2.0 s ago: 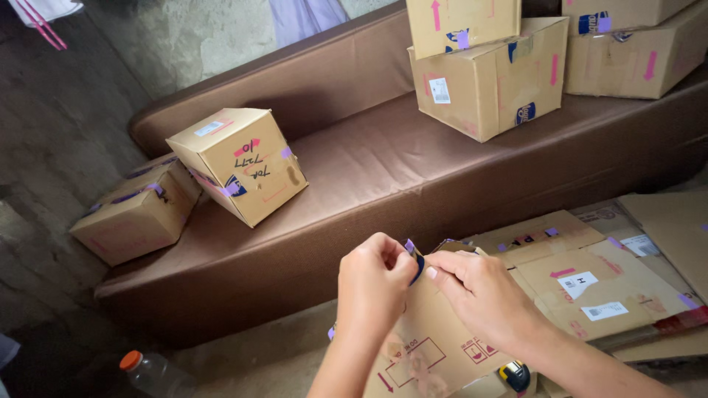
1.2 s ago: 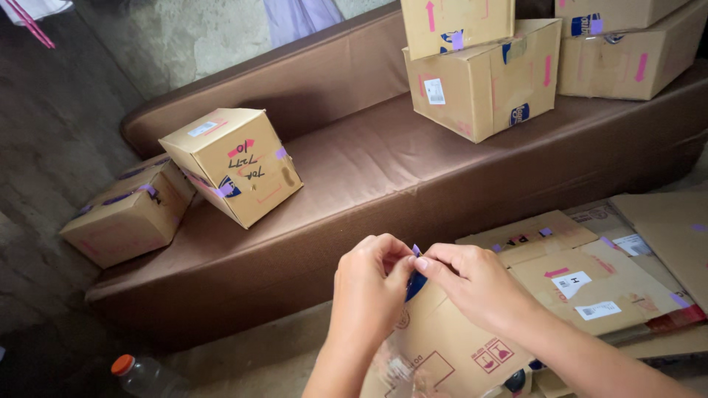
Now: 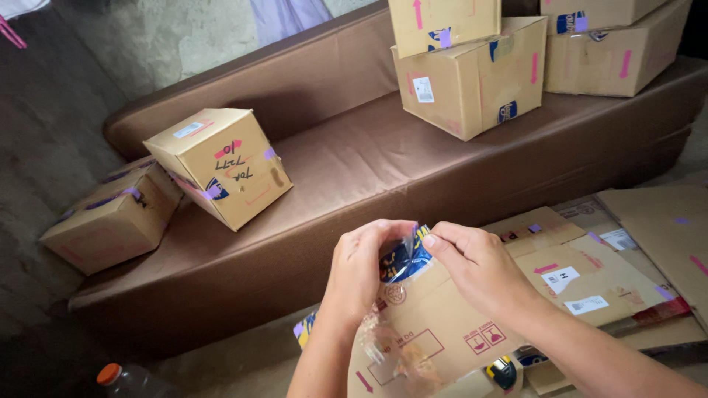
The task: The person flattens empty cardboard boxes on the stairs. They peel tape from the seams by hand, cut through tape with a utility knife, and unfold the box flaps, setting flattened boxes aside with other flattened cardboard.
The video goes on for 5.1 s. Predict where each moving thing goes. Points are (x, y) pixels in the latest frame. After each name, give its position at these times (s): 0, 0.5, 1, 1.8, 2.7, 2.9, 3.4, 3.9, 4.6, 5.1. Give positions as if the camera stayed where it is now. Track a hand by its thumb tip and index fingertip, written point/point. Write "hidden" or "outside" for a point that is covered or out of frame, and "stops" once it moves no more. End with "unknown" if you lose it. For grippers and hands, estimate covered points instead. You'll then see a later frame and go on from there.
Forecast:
small cardboard box with blue and yellow Magnolia print: (418, 323) (396, 338) (345, 300) (262, 318) (222, 283) (201, 259) (217, 262) (227, 253) (233, 241) (236, 236)
strip of clear tape with blue print: (405, 243) (388, 254) (327, 221) (245, 254) (211, 233) (195, 206) (224, 212) (236, 211) (223, 193) (237, 194)
left hand: (394, 231)/(410, 231) (382, 241)/(377, 245) (304, 209)/(304, 216) (221, 251)/(210, 252) (177, 224)/(195, 231) (196, 212)/(190, 210) (209, 217)/(218, 220) (225, 211)/(234, 225) (215, 196)/(210, 200) (224, 195)/(227, 199)
right hand: (428, 238)/(438, 253) (416, 250)/(426, 261) (373, 213)/(385, 231) (288, 242)/(301, 257) (249, 209)/(263, 225) (230, 189)/(244, 207) (243, 192)/(259, 211) (259, 190)/(270, 209) (251, 186)/(263, 202) (264, 177)/(275, 194)

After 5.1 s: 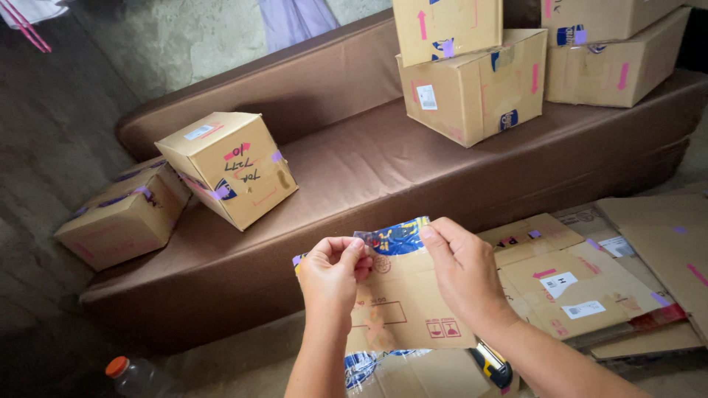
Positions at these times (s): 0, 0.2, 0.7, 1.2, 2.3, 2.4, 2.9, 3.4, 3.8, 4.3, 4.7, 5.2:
small cardboard box with blue and yellow Magnolia print: (393, 293) (397, 292) (409, 294) (418, 299) (406, 296) (408, 298) (397, 310) (382, 302) (398, 307) (381, 312) (366, 352) (353, 357)
strip of clear tape with blue print: (370, 239) (364, 238) (358, 246) (358, 253) (358, 250) (360, 252) (334, 266) (320, 260) (330, 262) (328, 263) (302, 294) (307, 296)
left hand: (356, 240)/(358, 244) (351, 240)/(354, 243) (343, 243)/(345, 247) (343, 250)/(344, 252) (361, 253)/(351, 261) (356, 261)/(349, 267) (326, 264)/(327, 269) (305, 261)/(305, 264) (304, 265)/(304, 270) (305, 263)/(305, 266) (278, 293)/(281, 293) (291, 295)/(293, 283)
right hand: (426, 228)/(431, 244) (436, 228)/(440, 242) (452, 230)/(453, 245) (468, 235)/(465, 253) (441, 230)/(446, 244) (443, 236)/(448, 250) (442, 238)/(446, 254) (436, 231)/(440, 251) (458, 236)/(455, 257) (425, 254)/(432, 202) (369, 287)/(374, 281) (345, 274)/(347, 275)

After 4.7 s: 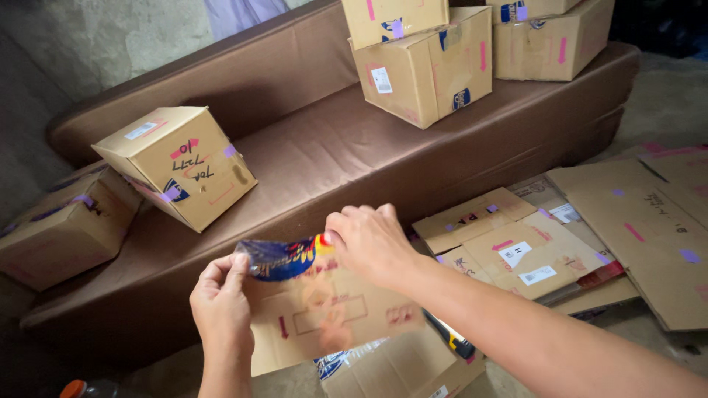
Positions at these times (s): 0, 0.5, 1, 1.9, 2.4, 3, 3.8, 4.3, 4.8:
small cardboard box with blue and yellow Magnolia print: (330, 298) (318, 305) (317, 302) (331, 297) (321, 303) (336, 301) (341, 295) (381, 305) (368, 274)
strip of clear tape with blue print: (265, 256) (267, 252) (251, 256) (274, 248) (271, 249) (264, 251) (239, 249) (262, 249) (236, 246)
left hand: (241, 257)/(244, 258) (251, 251)/(253, 242) (257, 258)/(244, 255) (293, 238)/(281, 250) (255, 249)/(261, 255) (250, 251)/(260, 250) (214, 259)/(227, 256) (224, 260)/(234, 257) (203, 270)/(219, 275)
right hand: (328, 239)/(333, 234) (304, 230)/(307, 232) (302, 228)/(309, 232) (330, 227)/(337, 229) (305, 242)/(328, 239) (326, 244)/(344, 241) (338, 242)/(357, 243) (388, 247)/(400, 248) (400, 243)/(395, 238)

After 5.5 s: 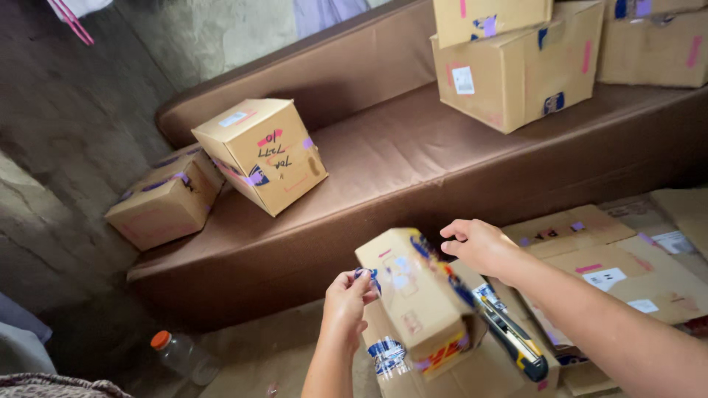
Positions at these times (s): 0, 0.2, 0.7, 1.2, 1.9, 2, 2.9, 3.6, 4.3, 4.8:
strip of clear tape with blue print: (368, 277) (370, 275) (378, 229) (372, 182) (402, 127) (398, 141) (352, 257) (350, 375) outside (383, 393)
left hand: (364, 272)/(367, 280) (365, 268)/(370, 272) (366, 222)/(369, 227) (375, 176)/(376, 179) (429, 116)/(418, 119) (424, 129)/(414, 130) (358, 252)/(358, 255) (344, 376)/(344, 378) outside outside/(368, 390)
right hand: (443, 247)/(444, 234) (449, 237)/(447, 224) (418, 338)/(414, 313) (465, 195)/(466, 169) (498, 159)/(487, 124) (484, 168)/(469, 137) (382, 275)/(360, 266) (368, 372)/(349, 359) outside/(372, 397) (398, 390)/(372, 366)

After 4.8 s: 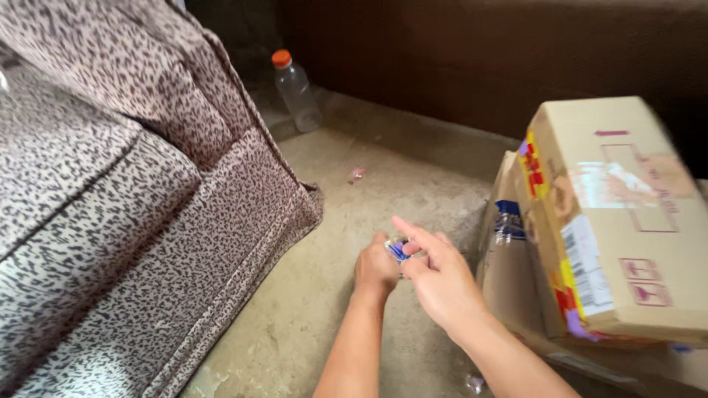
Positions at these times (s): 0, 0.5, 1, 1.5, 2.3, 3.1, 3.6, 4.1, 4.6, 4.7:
small cardboard box with blue and yellow Magnolia print: (614, 219) (614, 219) (614, 219) (495, 195) (495, 235) (496, 222) (487, 212) (479, 220) stops
strip of clear tape with blue print: (398, 250) (399, 210) hidden hidden hidden hidden hidden hidden hidden hidden
left hand: (395, 252)/(387, 236) (376, 208)/(366, 201) (553, 195)/(501, 147) (498, 207)/(471, 160) (502, 270)/(493, 234) (587, 348)/(536, 253) (589, 351)/(590, 319) (571, 343)/(566, 336) (574, 350)/(560, 344) (571, 350)/(561, 344)
right hand: (410, 262)/(399, 223) (541, 261)/(522, 214) (634, 272)/(651, 239) (627, 310)/(630, 215) (566, 390)/(564, 314) (613, 348)/(606, 302) (613, 349)/(607, 305) (593, 361)/(598, 319) (591, 370)/(596, 331) (591, 372)/(596, 333)

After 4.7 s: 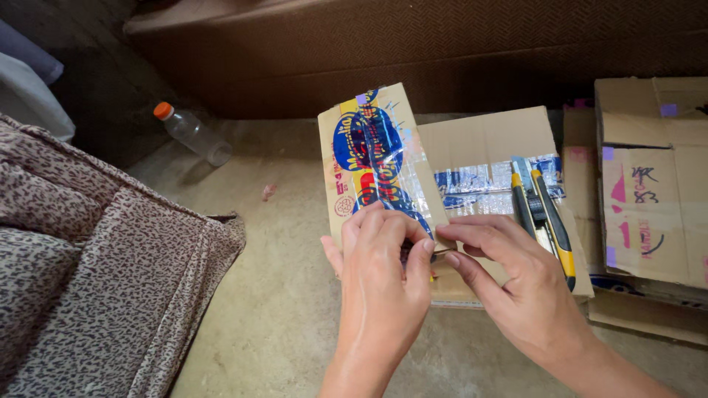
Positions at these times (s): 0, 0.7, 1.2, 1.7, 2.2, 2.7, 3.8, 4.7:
small cardboard box with blue and yellow Magnolia print: (379, 177) (390, 182) (382, 179) (383, 172) (379, 178) (365, 182) (338, 192) (325, 183)
left hand: (427, 247)/(418, 246) (401, 245)/(395, 238) (408, 262)/(401, 249) (400, 256)/(406, 257) (406, 261)/(402, 261) (350, 231)/(346, 228) (260, 213)/(275, 199) (396, 213)/(377, 192)
right hand: (451, 260)/(445, 228) (447, 264)/(443, 240) (449, 255)/(446, 238) (431, 264)/(436, 244) (434, 268)/(434, 252) (481, 216)/(475, 193) (433, 199)/(433, 158) (397, 246)/(406, 203)

